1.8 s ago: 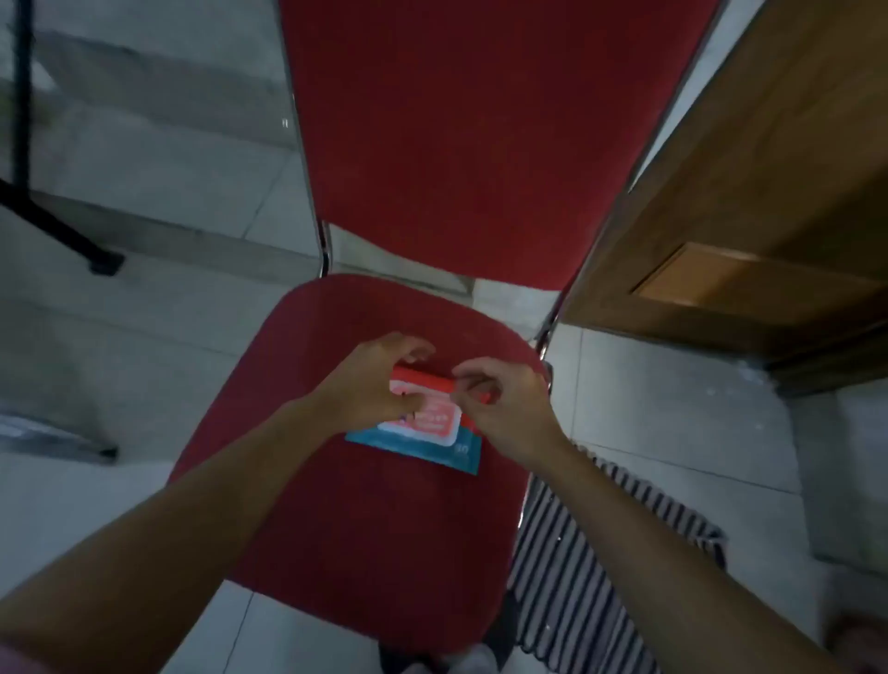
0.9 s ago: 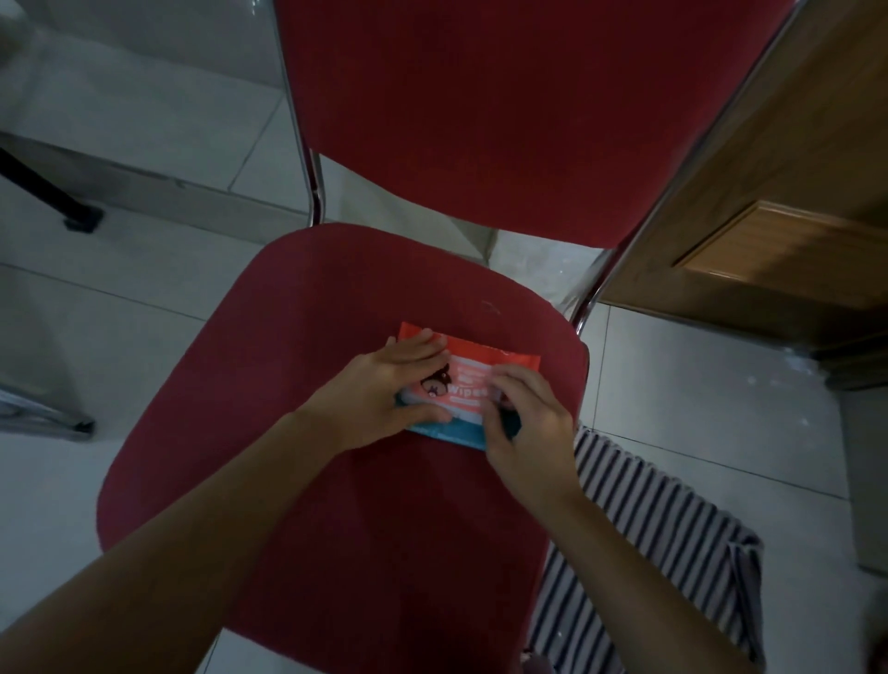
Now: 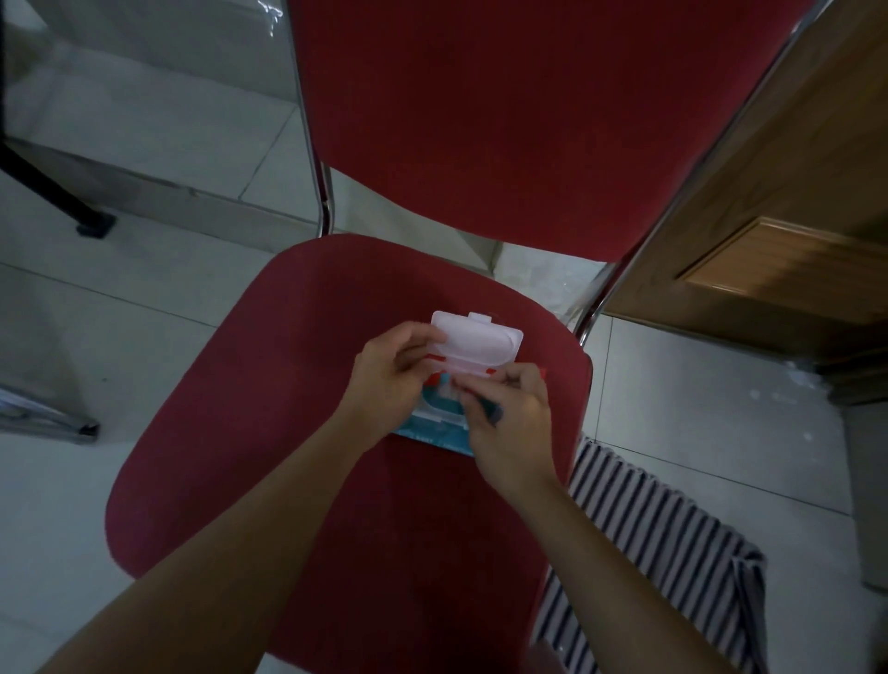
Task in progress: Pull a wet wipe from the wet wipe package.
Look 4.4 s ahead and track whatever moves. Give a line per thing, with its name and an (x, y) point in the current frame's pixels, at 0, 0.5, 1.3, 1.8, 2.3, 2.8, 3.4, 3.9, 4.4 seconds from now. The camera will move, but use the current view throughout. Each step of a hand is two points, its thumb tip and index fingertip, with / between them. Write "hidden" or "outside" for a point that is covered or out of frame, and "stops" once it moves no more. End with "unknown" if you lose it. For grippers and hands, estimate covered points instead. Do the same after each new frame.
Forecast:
red and teal wet wipe package: (458, 399) (454, 403) (453, 410) (461, 414) (464, 412) (466, 408) (472, 411) (479, 414) hidden
white wet wipe: hidden (447, 393) (453, 391) (453, 378) (472, 344) (535, 370) (525, 409) (527, 400) hidden
left hand: (434, 369)/(448, 343) (430, 385)/(450, 334) (431, 387)/(451, 333) (429, 386)/(450, 336) (430, 386)/(450, 334) (433, 374)/(450, 338) (470, 397)/(451, 337) (475, 392)/(480, 331) unknown
right hand: (464, 390)/(455, 370) (458, 393)/(451, 386) (469, 377)/(461, 372) (464, 376)/(459, 368) (481, 343)/(477, 334) (537, 354)/(522, 342) (524, 394)/(501, 390) (529, 384)/(513, 375) unknown

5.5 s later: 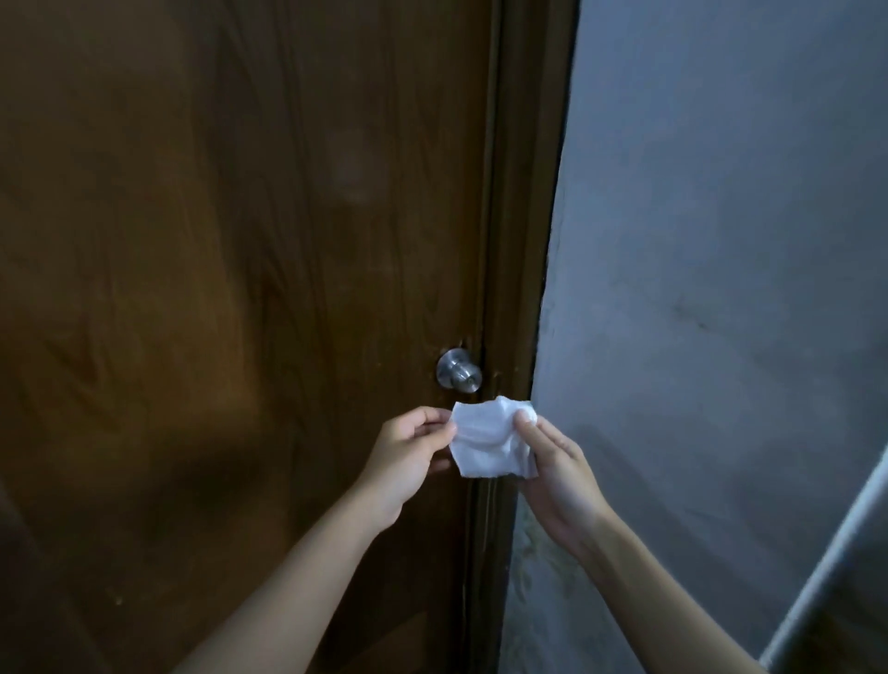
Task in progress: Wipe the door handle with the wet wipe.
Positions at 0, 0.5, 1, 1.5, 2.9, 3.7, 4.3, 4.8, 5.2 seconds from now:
white wet wipe: (493, 438) (481, 363) (490, 343) (468, 366) (482, 371) (467, 363) (473, 366) (471, 396) (475, 370)
left hand: (453, 423)/(461, 417) (464, 356)/(465, 343) (473, 373)/(466, 344) (472, 379)/(468, 352) stops
right hand: (517, 411)/(488, 411) (491, 339)/(468, 340) (488, 343)/(482, 335) (473, 377)/(464, 353) (474, 376)/(463, 379) (464, 373)/(474, 353) (474, 372)/(466, 364) (473, 371)/(459, 378) (474, 374)/(474, 363)

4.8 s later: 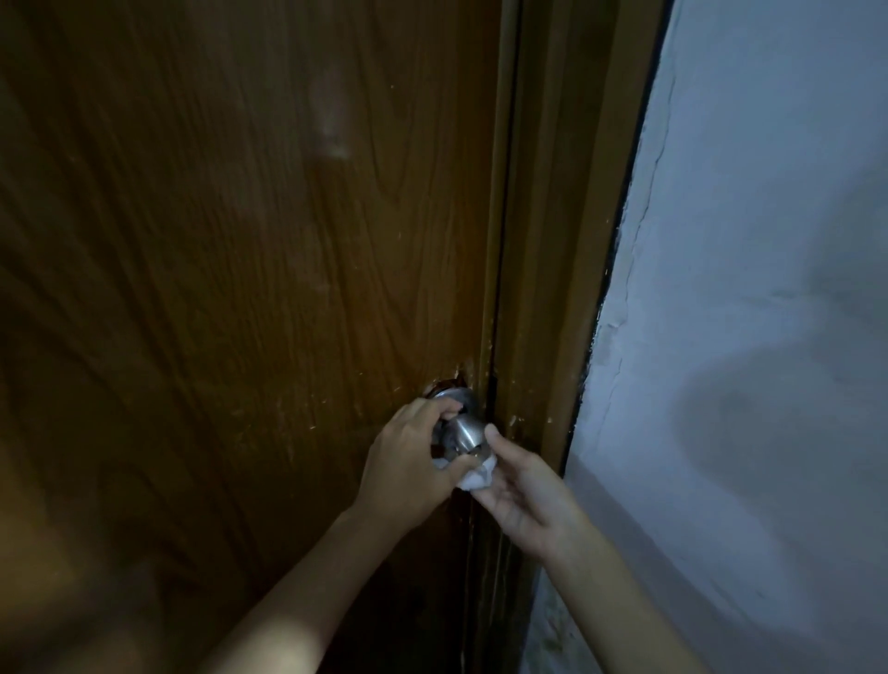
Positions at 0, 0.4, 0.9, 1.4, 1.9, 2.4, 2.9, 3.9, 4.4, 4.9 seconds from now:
white wet wipe: (476, 474) (482, 429) (482, 430) (480, 491) (457, 515) (475, 426) (468, 432) (456, 474) (477, 431) (486, 426)
left hand: (476, 453)/(465, 400) (478, 453)/(464, 400) (474, 452)/(463, 399) (468, 460)/(457, 399) (440, 509)/(438, 464) (468, 455)/(472, 418) (466, 457)/(463, 426) (473, 437)/(480, 437) (487, 461)/(493, 424) (475, 449)/(479, 424)
right hand: (479, 432)/(455, 437) (481, 439)/(480, 415) (471, 448)/(464, 400) (468, 487)/(451, 471) (462, 502)/(428, 483) (485, 453)/(465, 402) (477, 448)/(467, 408) (478, 447)/(464, 409) (503, 440)/(465, 415) (506, 413)/(465, 414)

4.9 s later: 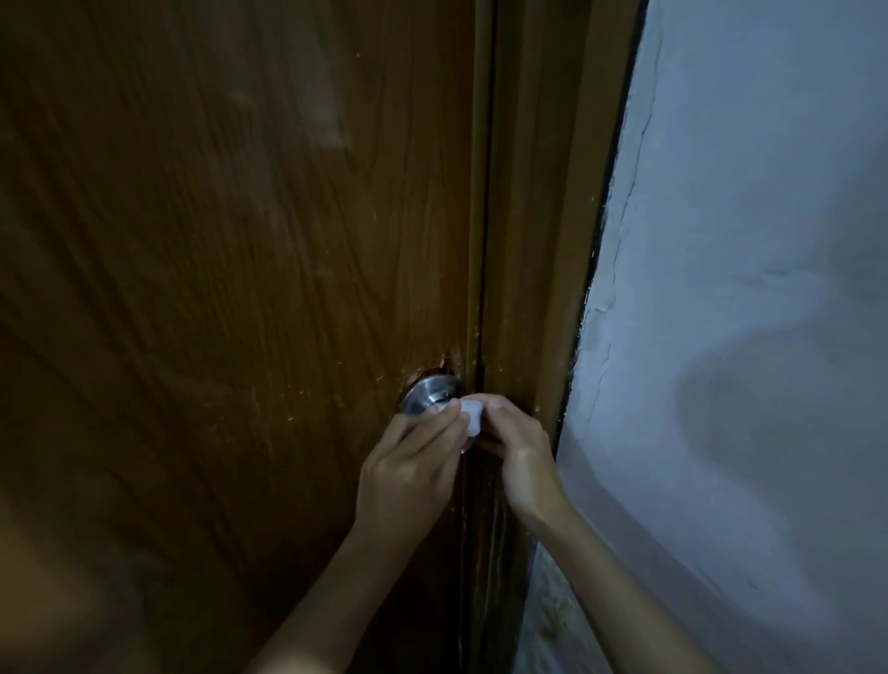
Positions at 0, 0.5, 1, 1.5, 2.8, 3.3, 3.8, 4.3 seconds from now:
white wet wipe: (470, 416) (425, 407) (415, 407) (413, 412) (415, 416) (436, 390) (413, 417) (427, 452)
left hand: (460, 439)/(464, 413) (421, 423)/(422, 403) (405, 421)/(416, 402) (404, 422)/(413, 406) (398, 415)/(410, 407) (412, 405)/(423, 398) (398, 448)/(405, 441) (416, 453)/(417, 427)
right hand: (491, 401)/(450, 403) (452, 405)/(449, 405) (449, 405)/(451, 408) (450, 403)/(454, 410) (452, 407)/(452, 415) (453, 408)/(453, 415) (453, 407)/(451, 412) (426, 468)/(421, 446)

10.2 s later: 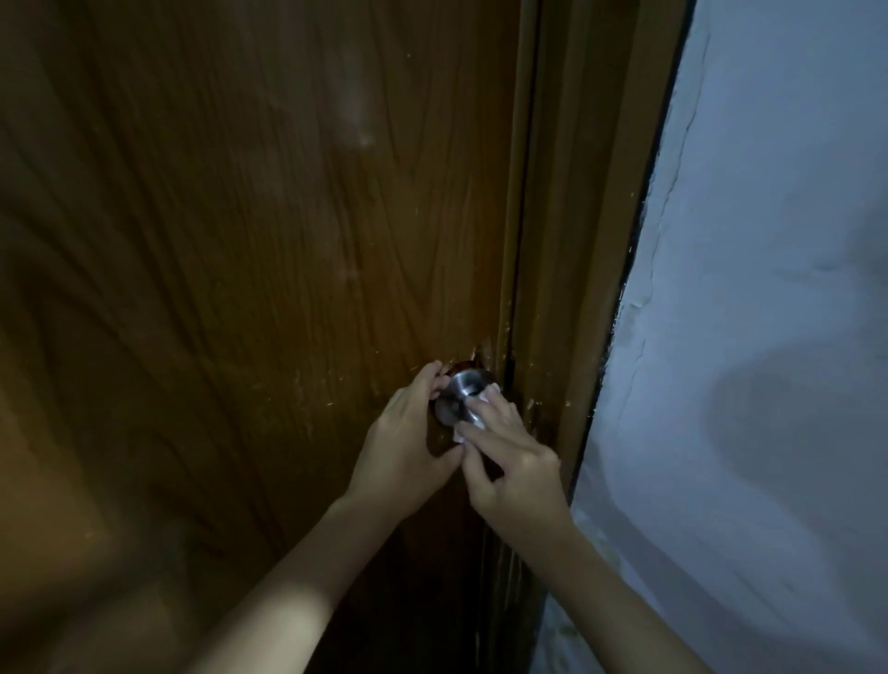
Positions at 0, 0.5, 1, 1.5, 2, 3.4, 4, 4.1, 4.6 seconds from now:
white wet wipe: (477, 413) (520, 424) (500, 438) (484, 433) (434, 391) hidden (488, 354) (504, 362) (490, 378)
left hand: (473, 437)/(440, 351) (479, 449)/(441, 352) (484, 446)/(441, 354) (489, 447)/(451, 366) (434, 401)/(441, 388) (509, 362)/(507, 352) (477, 362)/(473, 320) (469, 382)/(457, 323) (483, 410)/(460, 336)
right hand: (468, 444)/(454, 422) (522, 425)/(531, 391) (496, 438)/(523, 403) (495, 433)/(483, 427) (480, 405)/(488, 381) (466, 437)/(502, 395) (495, 363)/(491, 340) (508, 366)/(505, 355) (477, 391)/(486, 363)

